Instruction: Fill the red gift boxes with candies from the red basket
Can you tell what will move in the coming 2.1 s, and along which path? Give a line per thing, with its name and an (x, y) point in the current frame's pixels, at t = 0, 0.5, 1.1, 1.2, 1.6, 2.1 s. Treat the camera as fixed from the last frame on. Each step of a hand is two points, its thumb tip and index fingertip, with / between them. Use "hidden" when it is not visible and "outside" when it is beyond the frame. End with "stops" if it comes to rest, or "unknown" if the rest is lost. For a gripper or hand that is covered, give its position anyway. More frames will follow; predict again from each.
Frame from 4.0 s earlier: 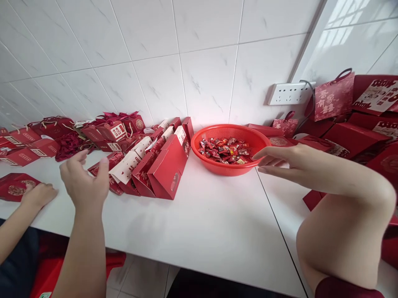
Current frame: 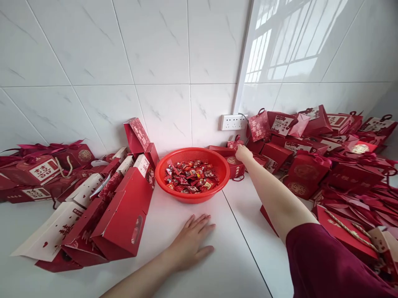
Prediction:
red gift box with oval window: (223, 151) (221, 147) (178, 206) (182, 223) (195, 237) (190, 225)
right hand: (233, 152)/(236, 149) (237, 145)/(238, 143) (219, 167)/(213, 164) (211, 175)/(203, 175) (204, 192)/(190, 198) (201, 196)/(194, 200)

